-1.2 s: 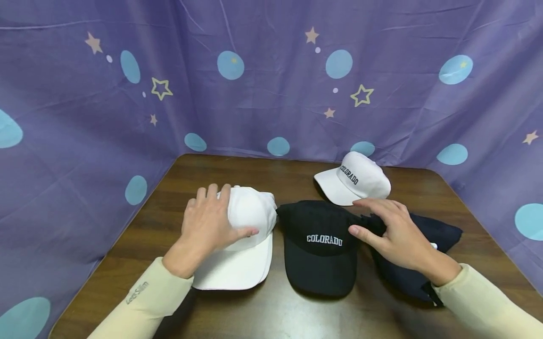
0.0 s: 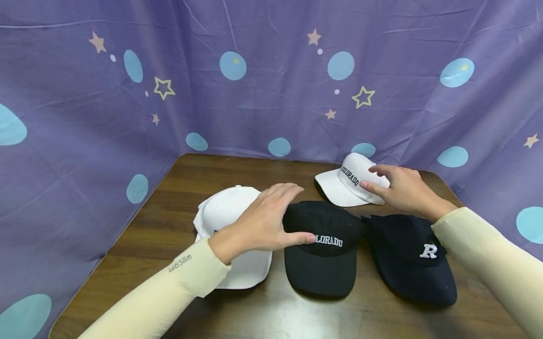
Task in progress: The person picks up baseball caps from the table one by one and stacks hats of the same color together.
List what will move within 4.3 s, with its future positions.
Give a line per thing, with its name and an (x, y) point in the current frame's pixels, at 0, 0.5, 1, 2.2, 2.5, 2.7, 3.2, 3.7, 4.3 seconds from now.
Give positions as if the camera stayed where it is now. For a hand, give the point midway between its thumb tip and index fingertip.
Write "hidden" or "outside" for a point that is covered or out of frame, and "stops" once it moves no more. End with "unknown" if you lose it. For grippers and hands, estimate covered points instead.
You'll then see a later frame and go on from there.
white COLORADO baseball cap: (355, 181) (355, 181) (355, 181) (350, 183) (349, 183) (348, 182) (347, 175) (348, 163) (331, 157)
left hand: (302, 212) (321, 220) (330, 226) (324, 226) (323, 226) (322, 225) (310, 216) unknown
right hand: (359, 177) (360, 164) (364, 164) (362, 180) (363, 179) (365, 172) (358, 152) (357, 139) (347, 130)

